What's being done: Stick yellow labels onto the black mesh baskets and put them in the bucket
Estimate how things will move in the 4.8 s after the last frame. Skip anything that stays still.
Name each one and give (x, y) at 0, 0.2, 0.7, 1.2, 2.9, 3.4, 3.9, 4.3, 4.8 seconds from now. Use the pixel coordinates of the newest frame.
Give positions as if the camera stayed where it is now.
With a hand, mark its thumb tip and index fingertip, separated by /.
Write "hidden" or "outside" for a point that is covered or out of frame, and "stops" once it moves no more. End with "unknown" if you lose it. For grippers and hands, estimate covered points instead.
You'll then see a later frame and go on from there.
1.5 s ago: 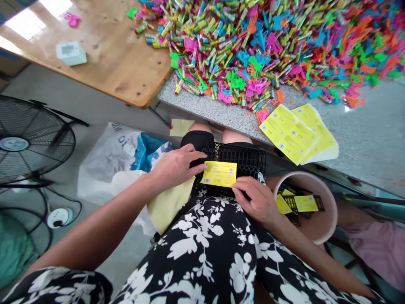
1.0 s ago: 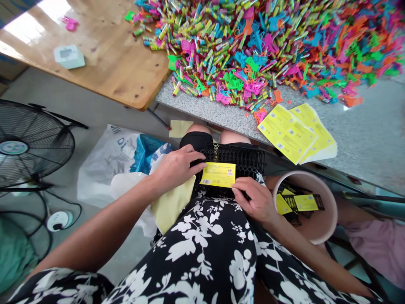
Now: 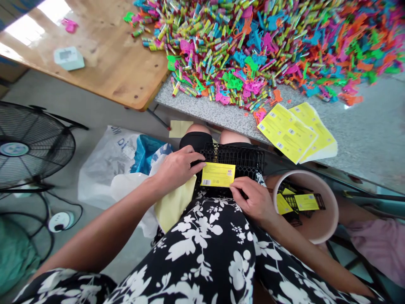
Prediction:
empty pale yellow backing sheet: (173, 203) (174, 202) (174, 203) (177, 203) (121, 138) hidden hidden hidden hidden
sheet of yellow labels: hidden hidden hidden hidden hidden (368, 147) (347, 147) (345, 142) (261, 165)
left hand: (204, 163)/(204, 160) (204, 162)/(204, 160) (205, 162)/(204, 159) (206, 163)/(206, 160) (117, 107)/(125, 124) unknown
right hand: (233, 189)/(229, 189) (232, 190)/(229, 190) (228, 184)/(224, 177) (226, 193)/(227, 168) unknown

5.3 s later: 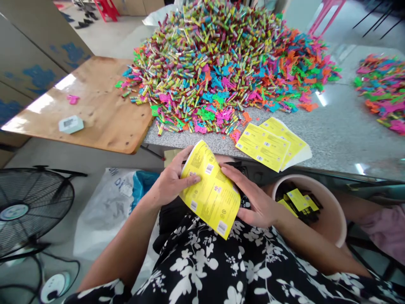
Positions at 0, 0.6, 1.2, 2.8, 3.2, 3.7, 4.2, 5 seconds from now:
sheet of yellow labels: (210, 190) (207, 201) (208, 191) (212, 208) (210, 204) (202, 191) (141, 156) (173, 159)
yellow label: hidden hidden hidden hidden hidden (216, 161) (227, 180) (211, 207)
left hand: (200, 179)/(195, 148) (204, 185)/(197, 148) (204, 182)/(203, 155) (202, 186)/(199, 152) (201, 184)/(197, 151) (189, 184)/(191, 164) (137, 172)/(136, 161) (195, 195)/(184, 169)
right hand: (234, 211)/(225, 171) (209, 195)/(204, 182) (213, 186)/(213, 196) (208, 173)/(205, 179) (207, 176)/(203, 178) (222, 156)/(225, 167) (242, 181)/(237, 178) (225, 218)/(218, 214)

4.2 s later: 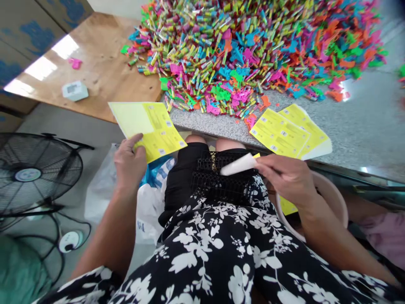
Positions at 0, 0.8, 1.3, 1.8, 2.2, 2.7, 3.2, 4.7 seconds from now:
sheet of yellow labels: (148, 130) (187, 132) (188, 133) (189, 134) (193, 136) (194, 139) (194, 140) (218, 153)
yellow label: (240, 165) (218, 191) (217, 190) (219, 190) (218, 190) (219, 190) (220, 190) hidden
black mesh basket panel: (221, 187) (217, 191) (219, 191) (220, 191) (221, 190) (223, 190) (224, 191) (214, 174)
left hand: (143, 147)/(142, 136) (201, 177)/(192, 149) unknown
right hand: (257, 167)/(252, 164) (232, 202)/(226, 197) (231, 201)/(226, 196) (231, 199)/(227, 195) (231, 200)/(227, 195) (232, 200)/(226, 195) (233, 201)/(229, 194) (228, 179)/(220, 168)

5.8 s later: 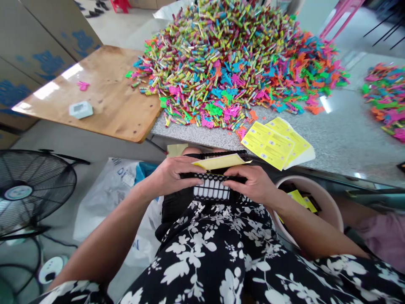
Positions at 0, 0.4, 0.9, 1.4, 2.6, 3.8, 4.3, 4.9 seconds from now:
sheet of yellow labels: (219, 161) (217, 159) (200, 138) (184, 147) (203, 167) (195, 167) (146, 209) (174, 208)
yellow label: (211, 188) (208, 186) (236, 168) hidden (300, 209) stops
black mesh basket panel: (213, 186) (209, 185) (238, 168) (319, 218) (301, 212) stops
yellow label: hidden hidden hidden hidden hidden (227, 151) (237, 147) (247, 143)
left hand: (200, 183)/(207, 173) (198, 180)/(203, 172) (187, 153)/(188, 149) (171, 154)/(161, 140) (199, 165)/(208, 159) (187, 165)/(186, 158) (170, 177)/(155, 190) (189, 182)/(188, 181)
right hand: (225, 183)/(223, 177) (224, 184)/(213, 175) (266, 164)/(262, 166) (308, 194)/(312, 199) (220, 162)/(215, 160) (244, 147)/(242, 153) (254, 160)/(250, 157) (253, 159)/(250, 157)

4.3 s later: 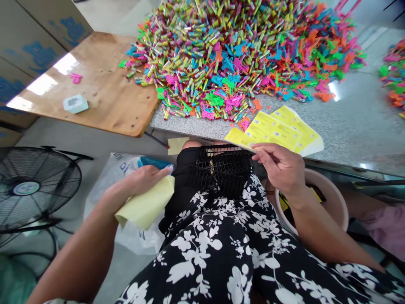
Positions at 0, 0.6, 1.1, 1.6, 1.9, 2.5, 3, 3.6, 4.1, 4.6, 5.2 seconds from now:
sheet of yellow labels: (147, 205) (175, 204) (181, 197) (176, 214) (171, 227) (184, 219) (188, 217) (188, 214) (189, 211) (190, 211) (188, 214)
yellow label: (240, 139) (250, 135) (243, 139) (217, 177) (218, 185) (216, 184) (217, 182) stops
left hand: (170, 172)/(155, 186) (189, 176)/(189, 175) (187, 177)/(193, 171) unknown
right hand: (258, 153)/(253, 150) (257, 152)/(253, 150) (255, 158)/(251, 154) (233, 191)/(225, 189) (235, 200)/(226, 198) (232, 198)/(226, 195) (231, 194)/(226, 191) (230, 192)/(226, 190) (229, 191)/(226, 189) (227, 190)/(223, 188) (225, 192)/(220, 187)

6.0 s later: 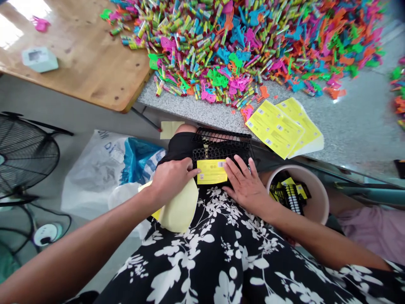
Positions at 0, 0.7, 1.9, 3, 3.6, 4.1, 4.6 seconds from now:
sheet of yellow labels: (176, 207) (176, 209) (162, 162) (201, 164) (204, 151) (203, 152) (136, 142)
yellow label: (212, 171) (212, 172) (301, 197) hidden hidden hidden hidden
black mesh basket panel: (217, 171) (216, 171) (299, 199) hidden hidden hidden hidden
yellow label: hidden hidden hidden hidden hidden (210, 126) (269, 122)
left hand: (199, 170)/(188, 171) (207, 184)/(197, 160) (164, 139)/(162, 132) (194, 141)/(195, 149) (197, 158)/(198, 154) (186, 160)/(193, 149) (136, 127)/(123, 144)
right hand: (226, 188)/(220, 168) (222, 190)/(215, 178) (306, 202)/(299, 198) (199, 134)/(201, 123) (192, 143)/(189, 139) (218, 119)/(214, 126) (273, 119)/(270, 120)

